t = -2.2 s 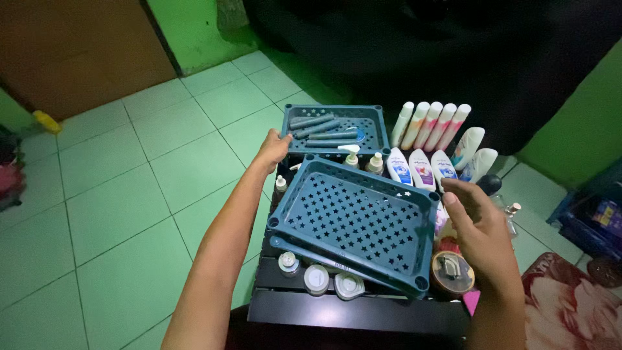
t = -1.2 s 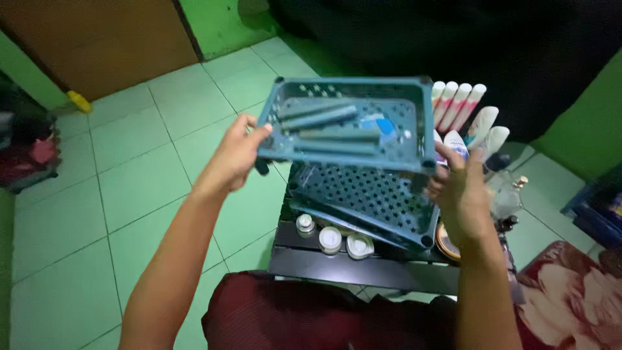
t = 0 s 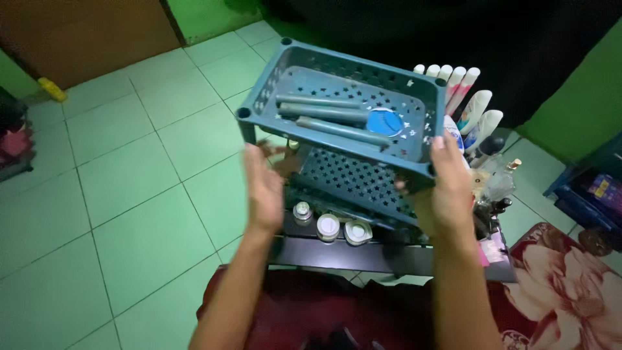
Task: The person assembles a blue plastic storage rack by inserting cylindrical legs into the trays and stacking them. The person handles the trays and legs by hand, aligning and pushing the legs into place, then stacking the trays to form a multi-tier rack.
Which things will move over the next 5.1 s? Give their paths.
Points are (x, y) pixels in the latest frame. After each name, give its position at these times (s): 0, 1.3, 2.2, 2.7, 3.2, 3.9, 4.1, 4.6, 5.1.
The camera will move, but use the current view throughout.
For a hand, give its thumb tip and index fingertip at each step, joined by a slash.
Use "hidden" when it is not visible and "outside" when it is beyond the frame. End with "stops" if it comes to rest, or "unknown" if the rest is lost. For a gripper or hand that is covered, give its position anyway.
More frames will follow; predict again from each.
blue plastic tray with round blue sticker: (345, 109) (288, 111) (309, 119) (311, 121) (314, 125) (315, 129) (316, 124) (322, 120) (316, 109)
blue cylindrical rack leg: (319, 101) (265, 93) (301, 83) (311, 95) (314, 97) (323, 100) (326, 91) (313, 96) (308, 83)
blue cylindrical rack leg: (324, 112) (259, 113) (280, 105) (286, 109) (291, 110) (295, 112) (296, 104) (300, 101) (292, 94)
blue cylindrical rack leg: hidden hidden (278, 125) (277, 122) (281, 125) (284, 128) (284, 121) (290, 121) (288, 116)
left hand: (249, 148)/(271, 137) (289, 135)/(294, 122) (271, 144)/(292, 130) (270, 150)/(298, 149) (271, 156)/(287, 133) (267, 161)/(294, 171) (264, 159)/(292, 169) (272, 162)/(291, 140) (295, 166)/(298, 136)
right hand: (440, 137)/(418, 133) (313, 167)/(317, 190) (380, 157)/(385, 153) (363, 174)/(374, 167) (372, 167)/(371, 177) (367, 183)/(366, 194) (361, 188)/(359, 198) (423, 157)/(386, 179) (428, 161)/(395, 153)

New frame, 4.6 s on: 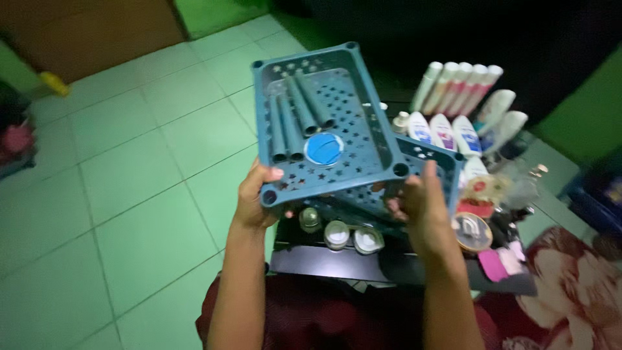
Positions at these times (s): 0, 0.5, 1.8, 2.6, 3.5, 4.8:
blue plastic tray with round blue sticker: (324, 124) (317, 114) (324, 111) (288, 107) (303, 131) (279, 119)
blue cylindrical rack leg: (314, 100) (309, 86) (308, 127) (250, 126) (321, 141) (315, 136)
blue cylindrical rack leg: (300, 105) (292, 98) (324, 130) (306, 121) (328, 126) (315, 116)
blue cylindrical rack leg: (290, 126) (288, 121) hidden (317, 105) (318, 114) (290, 99)
left hand: (273, 171)/(291, 146) (297, 175)/(299, 142) (266, 149)/(273, 129) (293, 160)/(285, 143) (273, 145)/(295, 132) (296, 159)/(296, 141)
right hand: (432, 162)/(392, 184) (438, 165)/(401, 157) (474, 107)/(451, 123) (353, 174)/(358, 162) (438, 124)/(437, 116) (381, 181)/(349, 189)

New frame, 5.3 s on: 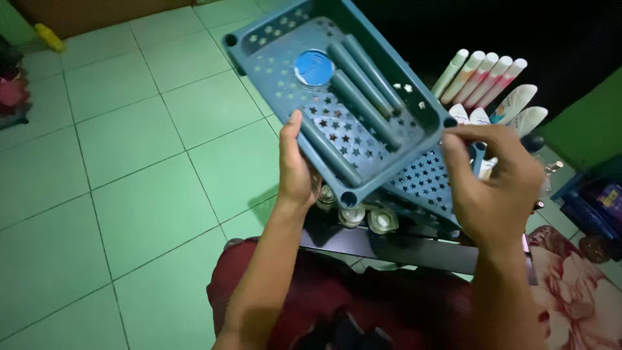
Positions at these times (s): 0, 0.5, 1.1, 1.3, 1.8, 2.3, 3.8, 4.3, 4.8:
blue plastic tray with round blue sticker: (338, 95) (354, 99) (327, 85) (317, 80) (289, 53) (319, 34) (343, 38) (365, 53) (365, 52)
blue cylindrical rack leg: (328, 151) (331, 150) (433, 110) (424, 122) (412, 129) (424, 135) (419, 104) (395, 90) (379, 106)
blue cylindrical rack leg: (365, 109) (367, 110) (358, 98) (354, 93) (331, 68) (358, 64) (368, 50) hidden hidden
blue cylindrical rack leg: (361, 80) (375, 91) (352, 73) (340, 64) (314, 38) (368, 55) hidden hidden hidden
left hand: (293, 118)/(322, 111) (319, 122)/(335, 116) (322, 117)/(339, 107) (314, 113)/(331, 105) (335, 111)/(323, 90) (346, 92)/(342, 72) (333, 74)/(348, 76) (346, 78)/(367, 83) (339, 85)/(355, 86)
right hand: (444, 138)/(444, 138) (337, 168)/(352, 145) (406, 126)/(481, 44) (410, 121)/(455, 72) (400, 136)/(444, 103) (427, 141)/(441, 122) (518, 46)/(419, 21) (438, 7)/(402, 100) (417, 41)/(379, 116)

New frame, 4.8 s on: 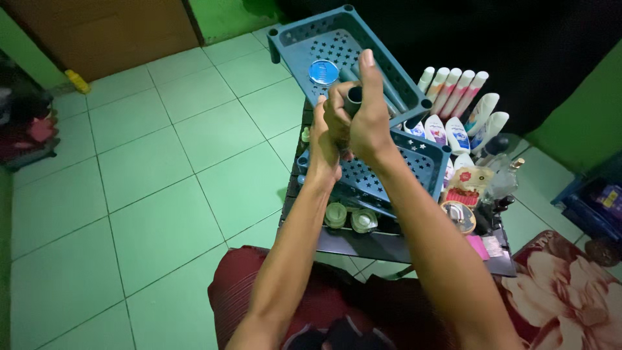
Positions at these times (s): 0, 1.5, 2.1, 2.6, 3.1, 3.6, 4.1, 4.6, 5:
blue plastic tray with round blue sticker: (345, 73) (345, 87) (375, 92) (361, 87) (350, 87) (333, 89) (332, 83) (335, 82) (365, 56)
blue cylindrical rack leg: (352, 112) (332, 108) (323, 90) (281, 82) (297, 88) (267, 87) (274, 59) (277, 54) (292, 18)
blue cylindrical rack leg: hidden (362, 107) (383, 105) (360, 102) (355, 105) (381, 57) (412, 88) (417, 97) (442, 70)
blue cylindrical rack leg: hidden (372, 103) (397, 105) (373, 107) (360, 114) (349, 120) (347, 108) (354, 105) (377, 87)
left hand: (325, 101)/(340, 101) (311, 96)/(335, 113) (288, 113)/(346, 112) (348, 126)/(349, 115) (351, 133)/(338, 117) (324, 130)/(331, 124) (319, 119)/(348, 115) (327, 111)/(356, 111) (342, 89)/(382, 85)
right hand: (373, 59)/(354, 121) (397, 49)/(372, 58) (425, 110)/(427, 92) (394, 118)/(410, 95) (345, 99)/(374, 107) (381, 47)/(380, 63) (416, 80)/(414, 80) (421, 79)/(408, 91) (451, 47)/(433, 61)

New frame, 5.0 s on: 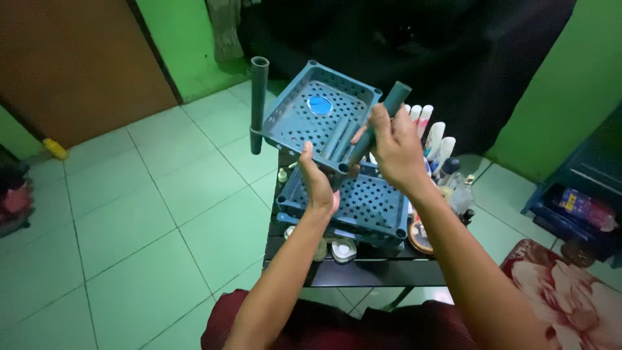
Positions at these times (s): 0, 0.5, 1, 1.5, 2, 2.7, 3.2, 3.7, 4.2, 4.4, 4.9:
blue plastic tray with round blue sticker: (321, 117) (325, 119) (329, 115) (329, 127) (325, 127) (329, 132) (326, 110) (327, 119) (331, 131) (345, 126) (345, 126)
blue cylindrical rack leg: (259, 94) (268, 95) (254, 103) (265, 96) (266, 95) (257, 111) (254, 89) (256, 94) (274, 94) (278, 94) (270, 100)
blue cylindrical rack leg: (377, 124) (368, 135) (353, 140) (352, 143) (348, 154) (340, 159) (349, 137) (349, 143) (354, 127) (356, 141) (354, 149)
left hand: (305, 144)/(339, 137) (313, 144)/(342, 141) (302, 146)/(335, 139) (311, 148)/(337, 154) (308, 154)/(332, 157) (302, 159)/(333, 159) (307, 143)/(328, 143) (305, 148)/(322, 147) (311, 142)/(346, 150) (314, 141)/(353, 153) (311, 152)/(340, 159)
right hand: (379, 108)/(370, 118) (361, 124)/(362, 128) (338, 136)/(344, 136) (359, 85)/(358, 129) (354, 105)/(357, 141) (342, 104)/(340, 142) (358, 87)/(356, 125) (368, 96)/(358, 133) (379, 91)/(342, 114) (343, 109)/(345, 126) (332, 125)/(356, 149)

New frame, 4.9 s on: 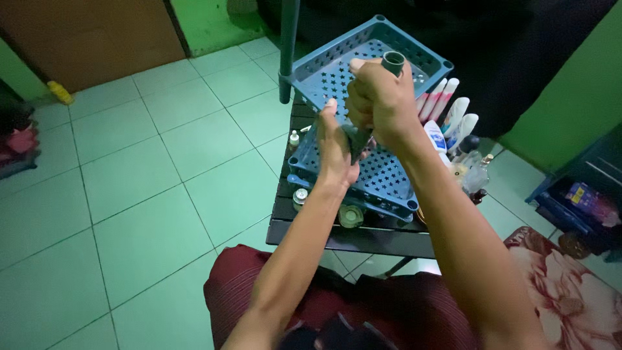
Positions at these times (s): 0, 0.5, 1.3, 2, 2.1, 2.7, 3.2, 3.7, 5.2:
blue plastic tray with round blue sticker: (367, 76) (376, 84) (362, 95) (344, 86) (336, 94) (342, 114) (337, 114) (330, 113) (330, 111)
blue cylindrical rack leg: (289, 37) (293, 47) (285, 29) (298, 21) (290, 28) (333, 43) (328, 42) (319, 40) (327, 42)
blue cylindrical rack leg: (378, 95) (368, 107) (298, 102) (248, 52) (238, 62) (266, 59) (257, 59) (251, 58) (258, 55)
blue cylindrical rack leg: hidden hidden (340, 118) (307, 93) (296, 99) (299, 98) (365, 82) (376, 102) (421, 88)
left hand: (327, 101)/(357, 113) (326, 106)/(352, 115) (286, 87)/(327, 110) (315, 113)/(312, 102) (321, 112)/(307, 102) (309, 120)/(308, 108) (300, 120)/(306, 110) (297, 119)/(312, 114) (318, 130)/(321, 117)
right hand: (357, 65)/(380, 96) (345, 72)/(358, 105) (433, 93)/(426, 105) (395, 120)/(406, 115) (379, 125)/(396, 116) (327, 128)/(312, 114) (403, 64)/(390, 64) (389, 61)/(382, 72) (417, 93)/(413, 100)

